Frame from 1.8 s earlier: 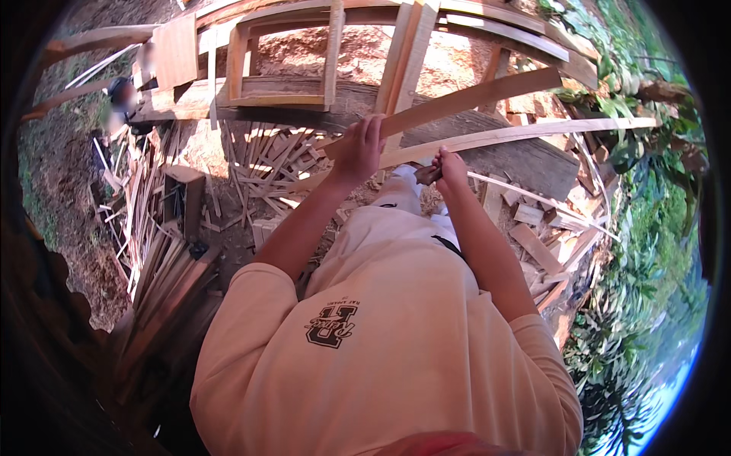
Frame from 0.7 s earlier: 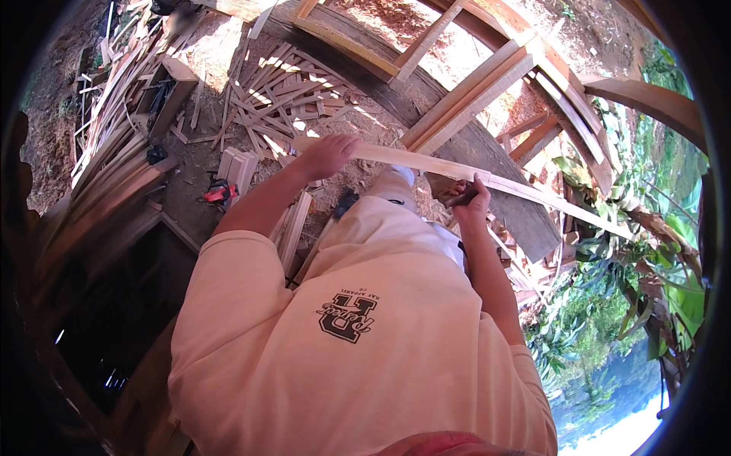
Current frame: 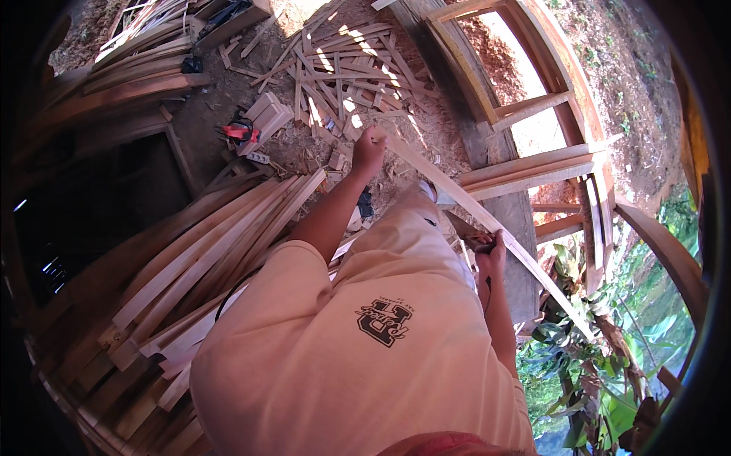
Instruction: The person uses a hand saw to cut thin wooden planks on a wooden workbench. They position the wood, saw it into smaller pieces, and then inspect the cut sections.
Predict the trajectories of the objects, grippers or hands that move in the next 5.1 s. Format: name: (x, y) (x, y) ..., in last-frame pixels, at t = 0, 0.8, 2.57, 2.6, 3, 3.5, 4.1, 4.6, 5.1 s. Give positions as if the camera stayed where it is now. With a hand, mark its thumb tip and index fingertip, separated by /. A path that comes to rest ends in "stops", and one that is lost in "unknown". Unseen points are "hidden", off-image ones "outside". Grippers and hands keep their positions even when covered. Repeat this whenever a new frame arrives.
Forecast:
hand saw with wooden handle: (471, 234) (470, 233) (457, 225) (457, 225) (454, 223) (454, 225) (461, 236) (452, 326) (456, 369)
short thin wooden plank: (445, 185) (444, 185) (445, 179) (446, 179) (450, 180) (459, 190) (483, 206) (503, 239) (517, 233)
long thin wooden plank: (496, 227) (496, 228) (499, 228) (499, 229) (501, 229) (504, 232) (510, 233) (516, 261) (526, 288)
left hand: (387, 139)/(376, 127) (390, 145)/(375, 130) (367, 120)/(362, 115) (367, 120)/(362, 114) (367, 118)/(361, 113) (456, 176)/(474, 155) (466, 202)/(487, 201) (488, 230)/(506, 233) (520, 266)/(529, 270)
right hand: (501, 229)/(495, 233) (499, 228)/(494, 230) (483, 210)/(479, 211) (483, 210)/(479, 211) (481, 208)/(477, 210) (482, 209)/(477, 210) (473, 215)/(476, 215) (445, 322)/(449, 321) (436, 371)/(441, 372)

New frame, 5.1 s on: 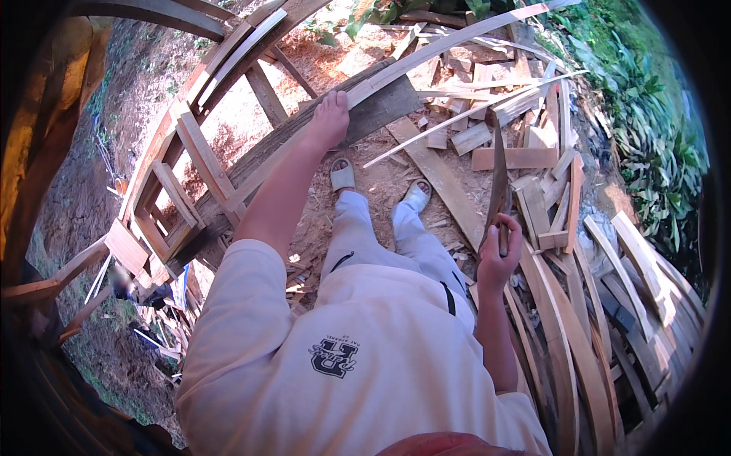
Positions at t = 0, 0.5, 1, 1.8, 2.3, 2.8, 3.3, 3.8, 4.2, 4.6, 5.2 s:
hand saw with wooden handle: (499, 188) (495, 192) (500, 174) (441, 87) (389, 92) (394, 101) (412, 145) (440, 192) (432, 179) (414, 181) (408, 186)
short thin wooden plank: (286, 148) (287, 122) (289, 121) (292, 120) (292, 120) (291, 120) (293, 117) (293, 119) (276, 130) (217, 122) (220, 150)
long thin wooden plank: (371, 87) (384, 75) (381, 76) (381, 76) (370, 80) (368, 81) (371, 79) (381, 76) (378, 77) (332, 100) (332, 100)
left hand: (337, 115)/(340, 97) (354, 107)/(339, 82) (353, 100)/(344, 77) (356, 101)/(346, 78) (357, 100)/(348, 77) (354, 96)/(345, 79) (352, 94)/(343, 77) (357, 94)/(345, 79) (345, 98)/(333, 89) (268, 58)/(246, 46) (199, 113)/(175, 122)
right hand: (493, 229)/(498, 219) (494, 248)/(505, 226) (520, 277)/(532, 242) (449, 145)/(467, 117) (410, 148)/(416, 112) (420, 155)/(421, 119) (444, 221)/(448, 184) (465, 281)/(477, 236) (456, 277)/(467, 231) (442, 281)/(453, 228) (425, 279)/(443, 226)

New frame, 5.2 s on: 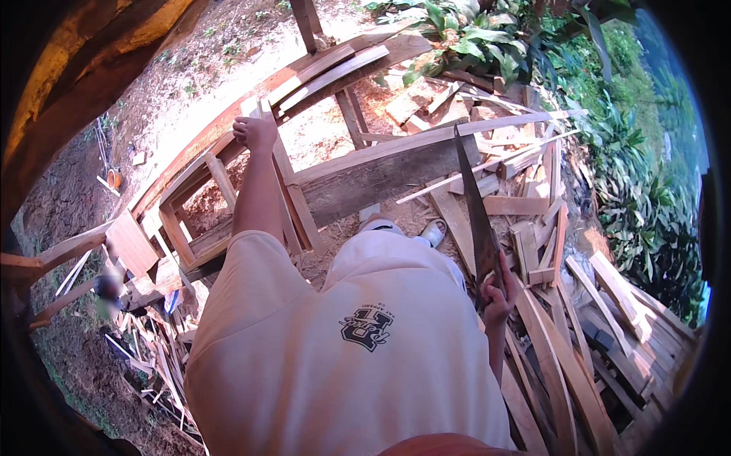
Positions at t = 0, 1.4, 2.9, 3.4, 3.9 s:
hand saw with wooden handle: (480, 222) (503, 220) (608, 224) (642, 210) (635, 216)
long thin wooden plank: (411, 141) (445, 137) (650, 201) (625, 200) (608, 130)
left hand: (265, 116)/(234, 118) (434, 149)/(422, 131) (645, 199)/(671, 204) (564, 226)/(565, 215) (544, 199)/(540, 195)
right hand: (491, 292)/(501, 254) (521, 285)/(526, 253) (607, 224)/(605, 216) (653, 196)/(644, 196) (644, 218)/(637, 215)

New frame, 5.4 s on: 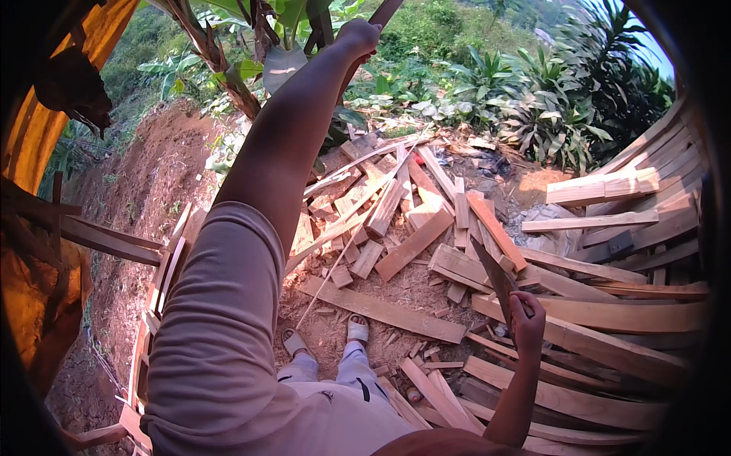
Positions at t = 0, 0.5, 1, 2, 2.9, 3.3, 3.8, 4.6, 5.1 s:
hand saw with wooden handle: (500, 285) (453, 308) (397, 323) (324, 306) (327, 299) (319, 291) (279, 243) stops
long thin wooden plank: (365, 40) (259, 272) (239, 310) (232, 330) (237, 318) (236, 306) (251, 289) stops
left hand: (381, 27)/(372, 42) (288, 254)/(274, 256) (252, 308)/(244, 304) (252, 304)/(247, 298) (246, 311)/(237, 301) (239, 307)/(228, 298) (253, 243)/(255, 254) stops
right hand: (513, 301)/(511, 301) (475, 321)/(472, 320) (421, 326)/(420, 325) (350, 336)/(354, 316) (353, 329)/(355, 311) (347, 338)/(353, 309) (307, 261)/(304, 244) (297, 259)/(290, 245) (305, 263)/(297, 247)

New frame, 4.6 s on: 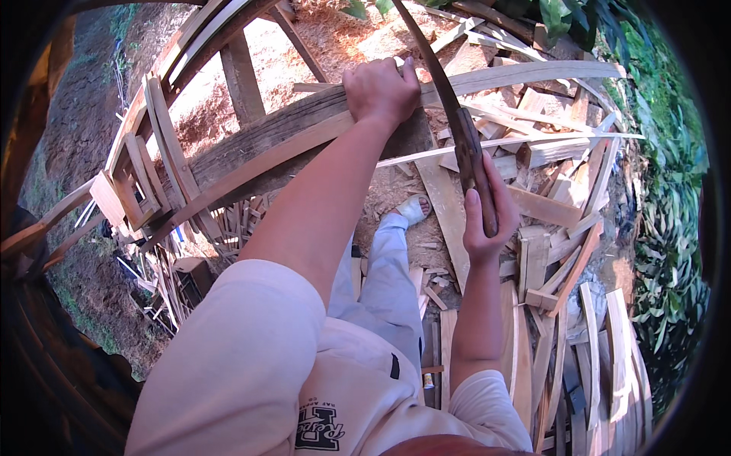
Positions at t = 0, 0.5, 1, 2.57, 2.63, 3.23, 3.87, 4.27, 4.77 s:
hand saw with wooden handle: (455, 114) (458, 117) (485, 195) (486, 211) (486, 212) (486, 193) (451, 86) (486, 208) (449, 93)
right hand: (475, 193)/(486, 157) (479, 210)/(493, 173) (492, 300)/(511, 269) (492, 319)/(492, 325) (494, 331)/(493, 337) (498, 319)/(497, 323) (472, 160)/(472, 169) (493, 321)/(493, 324) (475, 182)/(477, 190)

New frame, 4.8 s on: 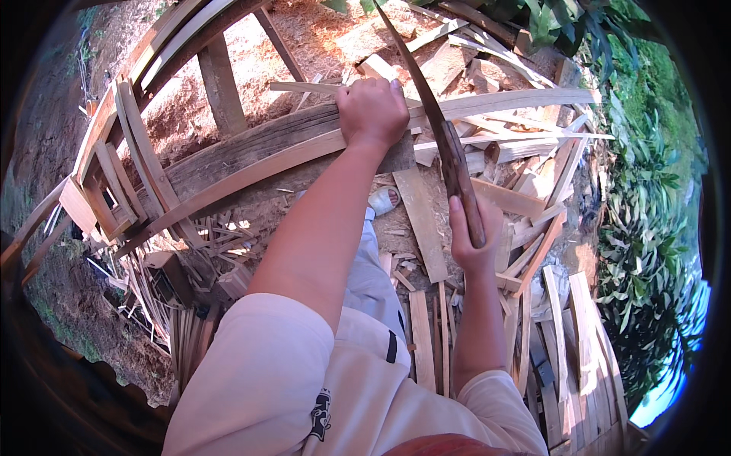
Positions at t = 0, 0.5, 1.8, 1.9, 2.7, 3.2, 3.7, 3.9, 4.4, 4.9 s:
hand saw with wooden handle: (437, 120) (437, 120) (442, 133) (451, 182) (432, 105) (459, 222) (426, 94) (431, 107) (463, 229) (430, 105)
right hand: (456, 206)/(456, 211) (452, 199)/(453, 207) (455, 217)/(458, 228) (462, 269)/(464, 277) (446, 162)/(447, 174) (466, 322)/(465, 322) (439, 165)/(442, 177) (441, 177)/(445, 188) (469, 343)/(469, 347) (449, 175)/(452, 190)

